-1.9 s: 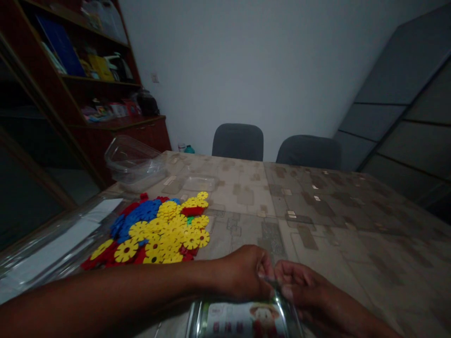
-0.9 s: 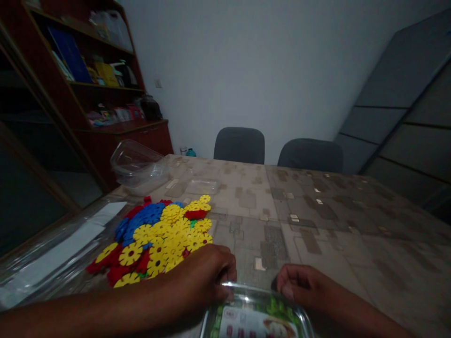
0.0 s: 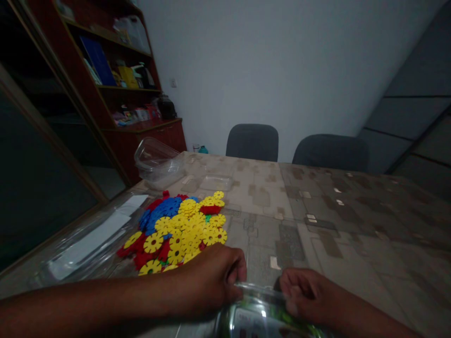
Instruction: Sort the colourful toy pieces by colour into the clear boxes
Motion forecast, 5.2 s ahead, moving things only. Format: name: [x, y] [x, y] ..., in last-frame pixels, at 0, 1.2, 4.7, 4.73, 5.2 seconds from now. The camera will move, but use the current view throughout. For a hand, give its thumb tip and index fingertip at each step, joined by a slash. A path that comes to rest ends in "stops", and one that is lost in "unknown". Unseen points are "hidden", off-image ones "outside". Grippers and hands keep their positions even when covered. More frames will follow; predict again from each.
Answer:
clear lid with picture label: [268, 317] [265, 312] outside outside outside
clear plastic box: [268, 329] [265, 324] hidden hidden [246, 239]
green toy pieces: [268, 324] [246, 314] hidden hidden [244, 241]
left hand: [230, 300]/[239, 289] [240, 278]/[236, 280] [126, 265]/[143, 246] [136, 272]/[152, 249] [147, 262]/[162, 243]
right hand: [282, 301]/[294, 303] [264, 278]/[268, 283] unknown

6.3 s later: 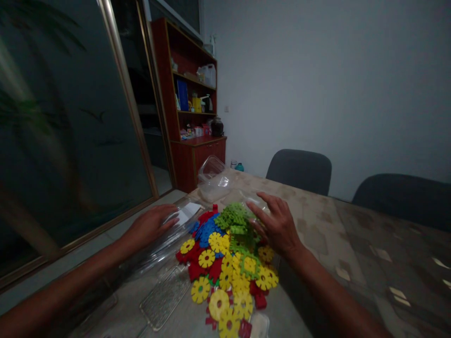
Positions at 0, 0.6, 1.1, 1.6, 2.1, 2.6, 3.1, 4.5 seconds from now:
clear plastic box: [250, 214] [307, 194] [270, 189] [263, 195] [273, 196] [419, 267] outside [425, 260]
green toy pieces: [238, 225] [241, 245] stops
clear plastic box: [262, 206] [262, 206] [262, 206] [262, 206] [274, 205] [405, 277] [422, 283] hidden
left hand: [179, 219]/[179, 213] [210, 212]/[214, 203] [230, 201]/[235, 192] [248, 190]/[245, 187] [262, 191]/[260, 190] [370, 264]/[368, 242] [376, 287]/[390, 274] [216, 166]/[217, 156]
right hand: [252, 217]/[248, 204] [332, 193]/[319, 191] [287, 180]/[287, 181] [281, 186]/[282, 186] [290, 192]/[290, 192] outside/[442, 261] outside unknown

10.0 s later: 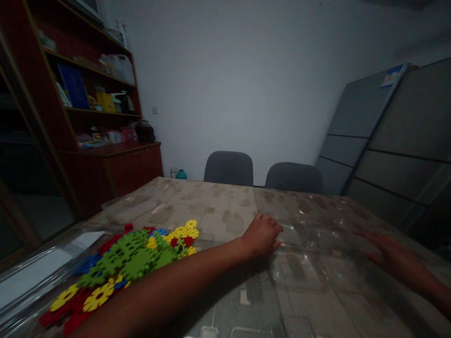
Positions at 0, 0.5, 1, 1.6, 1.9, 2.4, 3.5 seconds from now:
clear plastic box: [330, 237] [330, 237] [324, 238] [317, 237] [324, 244] [322, 256] [317, 233]
clear plastic box: [285, 232] [285, 232] [285, 232] [275, 230] [276, 232] [277, 231] [274, 228]
clear plastic box: [349, 274] [349, 274] [349, 274] [349, 274] [349, 274] [313, 299] [330, 283]
clear plastic box: [296, 266] [292, 267] [281, 267] [273, 263] [267, 265] [261, 260] [286, 289]
left hand: [281, 245]/[279, 235] [276, 241]/[275, 236] [264, 235]/[271, 235] [261, 234]/[264, 232] [261, 234]/[262, 232] [263, 231]/[263, 225] [277, 254]/[289, 246]
right hand: [362, 248]/[352, 237] [348, 247]/[345, 250] [339, 251]/[337, 252] [331, 248]/[329, 251] [339, 253]/[337, 256] [331, 272]/[330, 281] [313, 245]/[310, 247]

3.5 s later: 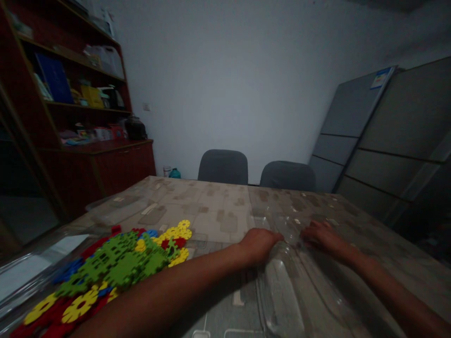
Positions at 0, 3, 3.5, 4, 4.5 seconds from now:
clear plastic box: [310, 230] [291, 227] [294, 227] [290, 226] [289, 227]
clear plastic box: [280, 286] [278, 276] stops
right hand: [306, 242]/[303, 245] [345, 266]/[338, 263] [311, 230]/[305, 225] [302, 233]/[296, 230] [302, 235]/[297, 230]

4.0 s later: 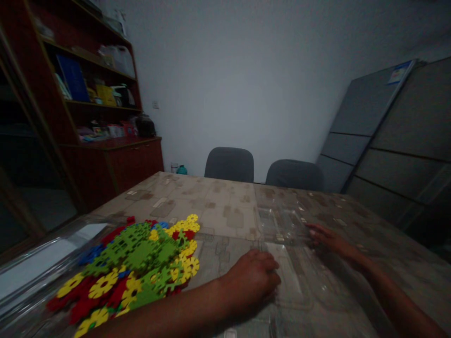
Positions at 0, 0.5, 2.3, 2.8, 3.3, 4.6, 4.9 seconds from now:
green toy pieces: [141, 253] [141, 253] [141, 253] [141, 253] [141, 253] [151, 263] [163, 272]
clear plastic box: [270, 223] [270, 223] [277, 223] [280, 221] [272, 217] stops
pile of colourful toy pieces: [133, 274] [133, 274] [133, 274] [133, 274] [133, 274] [136, 286] [144, 292]
left hand: [277, 297]/[275, 292] [257, 282]/[280, 243] [273, 212]/[267, 206] [279, 210]/[274, 206] [255, 221]/[255, 203] [92, 322]/[97, 280] [119, 330]/[121, 279]

